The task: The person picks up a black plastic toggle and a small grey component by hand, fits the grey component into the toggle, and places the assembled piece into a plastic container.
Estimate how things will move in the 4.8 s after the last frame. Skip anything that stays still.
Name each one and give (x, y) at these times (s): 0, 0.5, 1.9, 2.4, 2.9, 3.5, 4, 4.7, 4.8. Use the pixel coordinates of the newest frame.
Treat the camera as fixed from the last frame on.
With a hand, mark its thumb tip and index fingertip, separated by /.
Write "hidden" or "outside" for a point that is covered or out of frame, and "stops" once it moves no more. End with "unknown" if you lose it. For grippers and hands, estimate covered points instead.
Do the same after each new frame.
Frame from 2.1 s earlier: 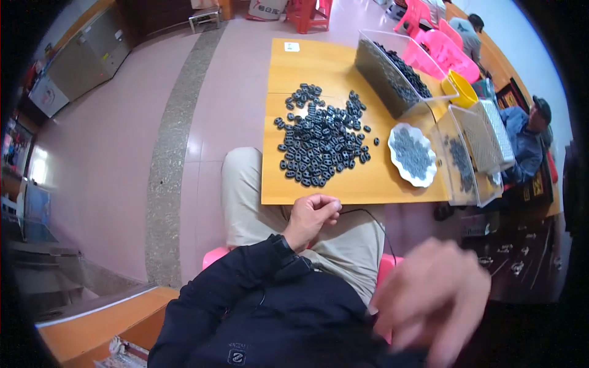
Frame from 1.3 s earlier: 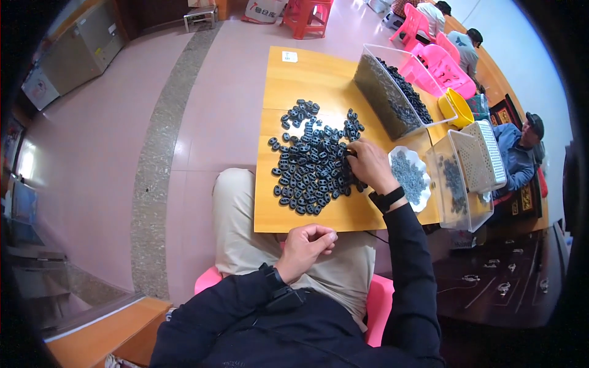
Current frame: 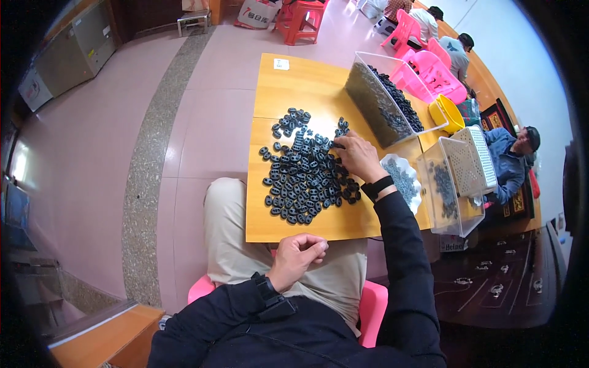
right hand: (340, 150)/(338, 143) (336, 151)/(337, 148) (338, 240)/(335, 234) (398, 202)/(402, 200) (400, 199)/(401, 200) (409, 193)/(408, 193) (353, 231)/(349, 232) (328, 243)/(326, 245) (327, 243)/(325, 245)

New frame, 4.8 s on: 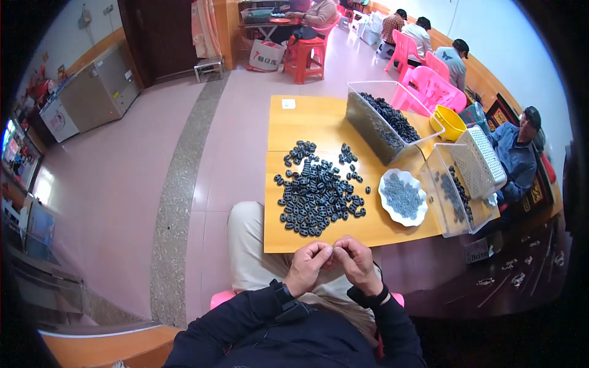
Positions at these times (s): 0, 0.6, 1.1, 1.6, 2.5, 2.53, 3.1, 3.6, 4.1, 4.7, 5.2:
left hand: (329, 248)/(333, 252) (327, 247)/(331, 251) (326, 246)/(331, 253) (326, 245)/(333, 245) stops
right hand: (335, 249)/(334, 252) (335, 247)/(336, 249) (334, 250)/(334, 251) (339, 243)/(336, 243) (338, 246)/(335, 245) (338, 247)/(335, 245) (338, 247)/(336, 246) (338, 247)/(336, 246) (338, 249)/(336, 248) (338, 247)/(334, 247) (364, 220)/(364, 214)

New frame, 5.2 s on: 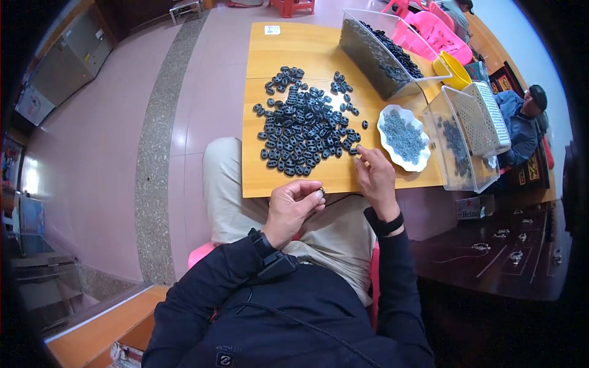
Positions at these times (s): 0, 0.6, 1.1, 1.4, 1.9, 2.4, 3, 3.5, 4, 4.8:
black oval toggle housing: (352, 152) (348, 165) (346, 173) (341, 176) (323, 190) (322, 187) (323, 186) (326, 184) (322, 185) (325, 180)
small black toggle plunger: (322, 190) (320, 190) (319, 189) (317, 186) stops
left hand: (319, 193)/(321, 185) (317, 192)/(318, 184) (317, 190)/(317, 184) (315, 188)/(316, 182) (316, 188)/(314, 178) stops
right hand: (360, 160)/(360, 153) (354, 169)/(357, 164) (348, 176)/(352, 172) (344, 179)/(340, 172) (327, 192)/(320, 185) (330, 189)/(321, 184) (330, 187)/(319, 184) (329, 190)/(322, 183) (326, 193)/(321, 183) (331, 185)/(327, 177)

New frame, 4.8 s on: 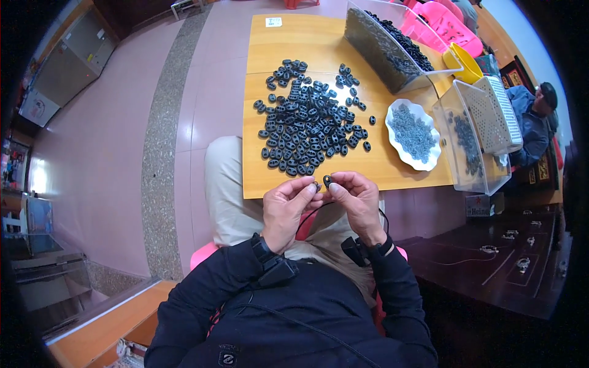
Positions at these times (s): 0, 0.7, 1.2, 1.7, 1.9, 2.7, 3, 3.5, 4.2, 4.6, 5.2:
left hand: (312, 187)/(313, 179) (313, 188)/(315, 182) (313, 190)/(315, 183) (321, 195)/(323, 187) (322, 194)/(327, 187) (315, 190)/(318, 183) stops
right hand: (335, 185)/(331, 177) (330, 189)/(327, 181) (329, 191)/(326, 181) (334, 195)/(329, 187) (335, 193)/(329, 186) (468, 136)/(466, 128) (394, 143)/(391, 141) (355, 151)/(355, 142) (349, 139)/(348, 125) (343, 136)/(342, 129) (342, 134)/(343, 132)

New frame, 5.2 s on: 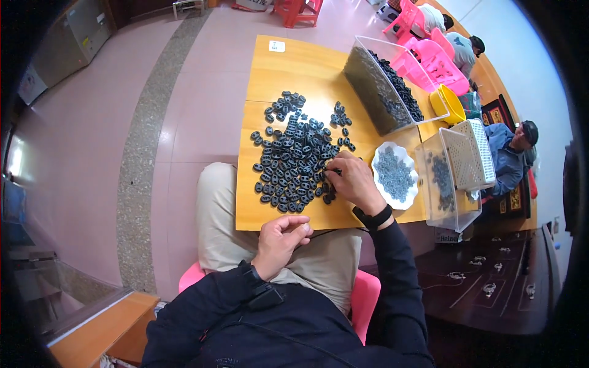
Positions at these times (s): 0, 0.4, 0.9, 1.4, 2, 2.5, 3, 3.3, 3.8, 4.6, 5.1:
left hand: (305, 226)/(308, 220) (302, 227)/(304, 222) (306, 230)/(307, 222) (292, 220)/(292, 219) (292, 212)/(296, 217) (292, 214)/(301, 207) (298, 220)/(301, 213) (302, 224)/(303, 216) (302, 225)/(303, 218) (304, 227)/(304, 219) (306, 229)/(306, 221)
right hand: (331, 172)/(332, 169) (327, 178)/(331, 177) (318, 216)/(314, 210) (308, 223)/(303, 219) (305, 219)/(300, 216) (307, 226)/(308, 220) (372, 197)/(374, 195) (392, 190)/(394, 187) (390, 185)/(392, 188) (393, 180)/(393, 183) (399, 182)/(399, 182)

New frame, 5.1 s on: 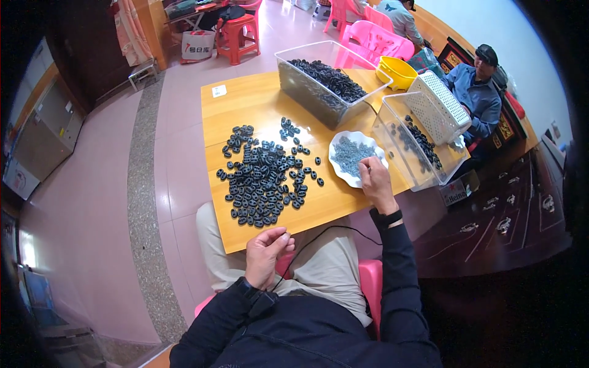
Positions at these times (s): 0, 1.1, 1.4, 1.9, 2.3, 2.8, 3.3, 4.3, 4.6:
right hand: (363, 164)/(364, 164) (297, 234)/(297, 233) (297, 231)/(294, 230) (297, 231)/(295, 231) (298, 229)/(296, 228) (296, 230)/(295, 231) (296, 231)/(295, 231) (295, 234)/(295, 236) (294, 231)/(292, 231)

